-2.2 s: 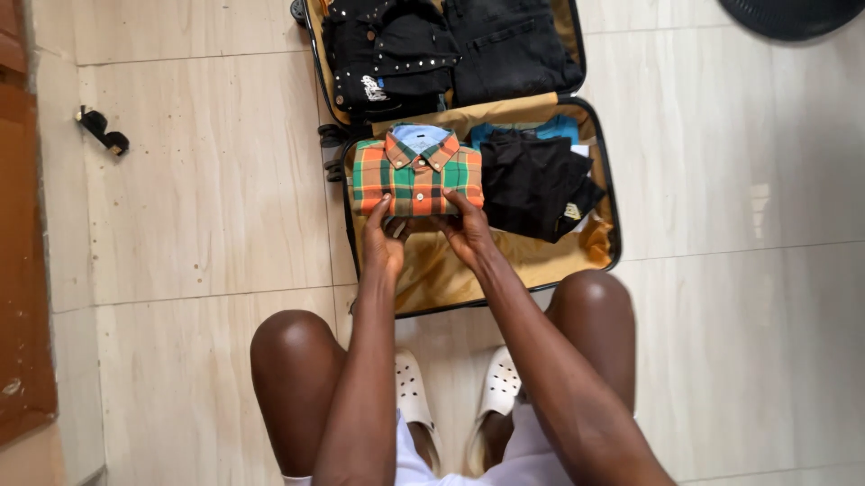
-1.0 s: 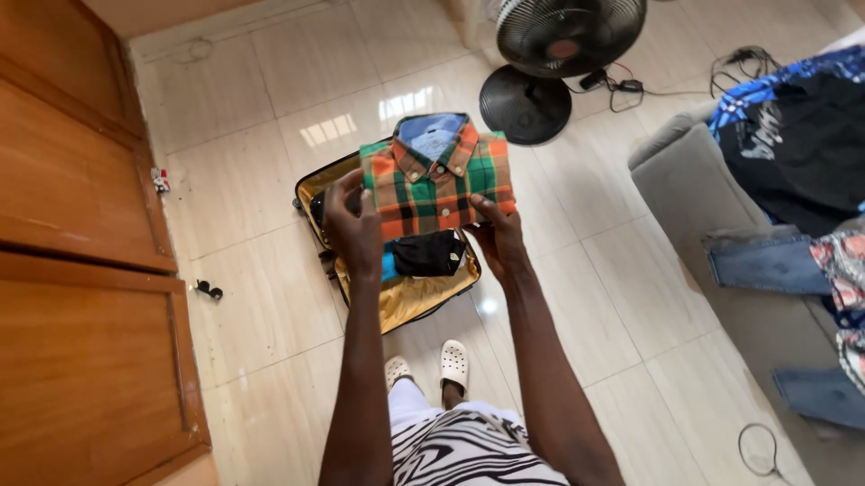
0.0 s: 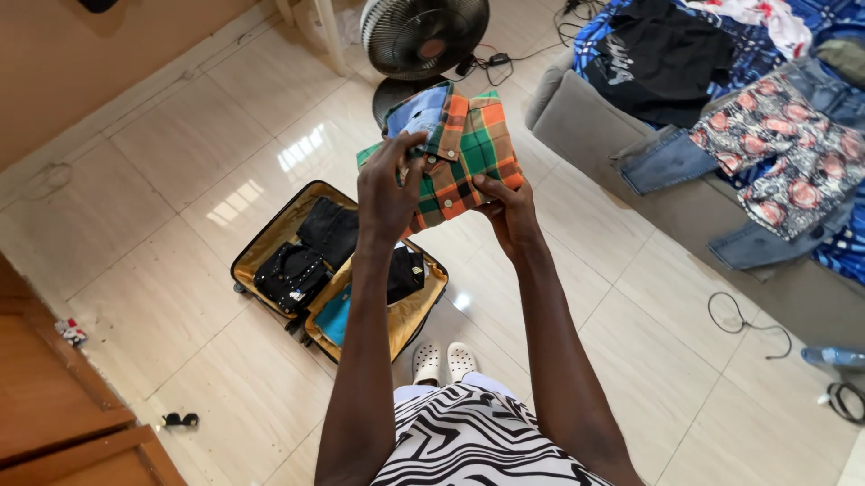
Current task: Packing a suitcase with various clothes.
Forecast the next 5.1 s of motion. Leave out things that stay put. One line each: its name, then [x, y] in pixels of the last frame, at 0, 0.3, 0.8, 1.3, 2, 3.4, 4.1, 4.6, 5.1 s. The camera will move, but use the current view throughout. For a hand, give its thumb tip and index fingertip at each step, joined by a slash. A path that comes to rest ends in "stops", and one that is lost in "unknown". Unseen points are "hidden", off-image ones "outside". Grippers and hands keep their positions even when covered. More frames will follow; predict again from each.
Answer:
orange and green plaid shirt: [447, 159] [482, 132] [536, 63] [617, 37] [612, 33] outside outside [611, 1] [653, 19]
left hand: [422, 159]/[423, 135] [475, 147]/[458, 119] [555, 27]/[546, 15] outside outside outside outside outside outside
right hand: [481, 177]/[476, 167] [515, 146]/[513, 133] [588, 70]/[583, 79] [700, 1]/outside outside outside outside outside outside

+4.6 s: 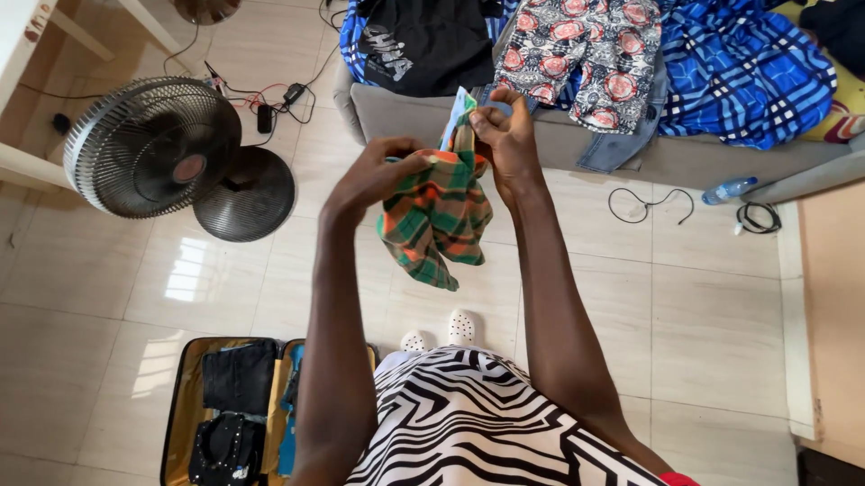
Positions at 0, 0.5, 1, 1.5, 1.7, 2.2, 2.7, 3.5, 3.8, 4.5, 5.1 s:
orange and green plaid shirt: [437, 205] [487, 202] [473, 206] [437, 222] [422, 209] [440, 182] [443, 205] [451, 163] [444, 169] [420, 182] [408, 165]
left hand: [430, 158]/[433, 163] [477, 140]/[472, 141] [475, 143]/[471, 141] [433, 146]/[441, 152] [425, 138]/[436, 143] [449, 158]/[444, 153] [441, 120]/[445, 133] [465, 140]/[458, 140] [450, 117]/[445, 120] [408, 136]/[410, 148] [411, 107]/[408, 121]
right hand: [475, 115]/[491, 95] [487, 123]/[511, 94] [485, 143]/[501, 106] [449, 143]/[456, 121] [452, 126]/[465, 117] [481, 114]/[500, 101] [446, 126]/[468, 100] [492, 80]/[515, 63] [462, 103]/[486, 73] [480, 90]/[505, 72] [425, 109]/[449, 85]

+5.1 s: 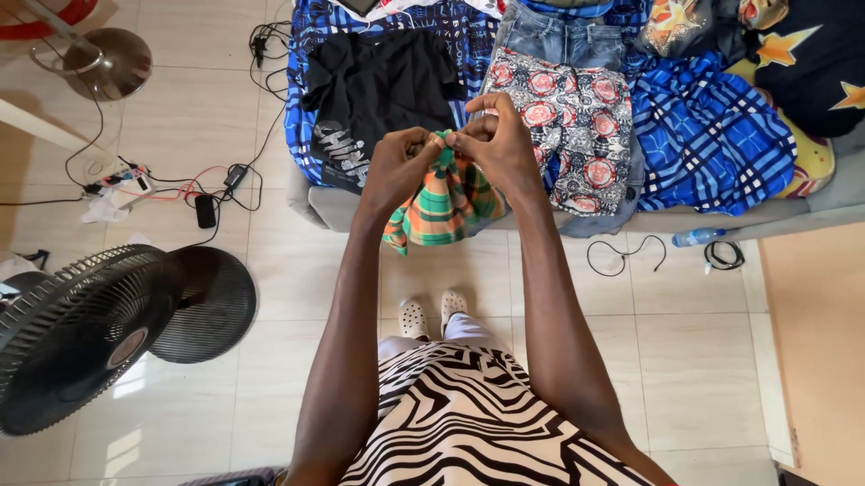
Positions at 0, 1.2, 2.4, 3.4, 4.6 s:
orange and green plaid shirt: [442, 196] [491, 147] [492, 111] outside [460, 154]
left hand: [438, 139]/[433, 153] [489, 91]/[487, 104] [484, 47]/[489, 42] outside [439, 145]/[431, 134]
right hand: [450, 138]/[470, 110] [510, 52]/[521, 25] [524, 43]/[528, 23] outside [508, 128]/[509, 113]

